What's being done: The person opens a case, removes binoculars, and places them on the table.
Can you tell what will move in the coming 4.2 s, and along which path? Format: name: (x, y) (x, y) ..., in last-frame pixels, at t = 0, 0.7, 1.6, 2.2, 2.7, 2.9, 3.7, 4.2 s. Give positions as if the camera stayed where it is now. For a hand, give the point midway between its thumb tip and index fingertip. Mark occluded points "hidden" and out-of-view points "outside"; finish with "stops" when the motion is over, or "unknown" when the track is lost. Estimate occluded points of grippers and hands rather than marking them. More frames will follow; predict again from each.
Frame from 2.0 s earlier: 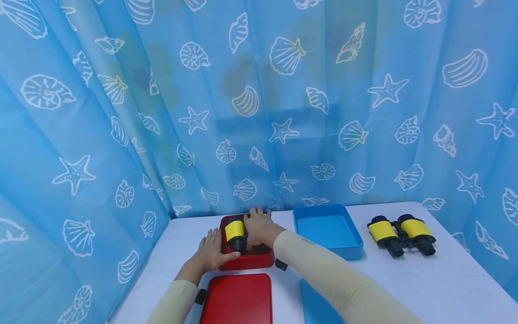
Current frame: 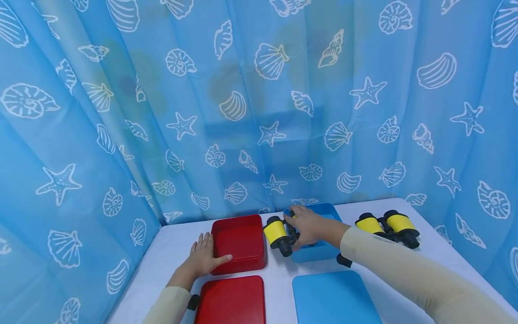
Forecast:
yellow and black binoculars: (289, 232) (315, 238) (364, 253) (397, 266) (417, 278) (421, 280) (427, 284) (426, 284)
right hand: (289, 230) (315, 236) (359, 251) (392, 267) (412, 278) (416, 280) (422, 283) (422, 281)

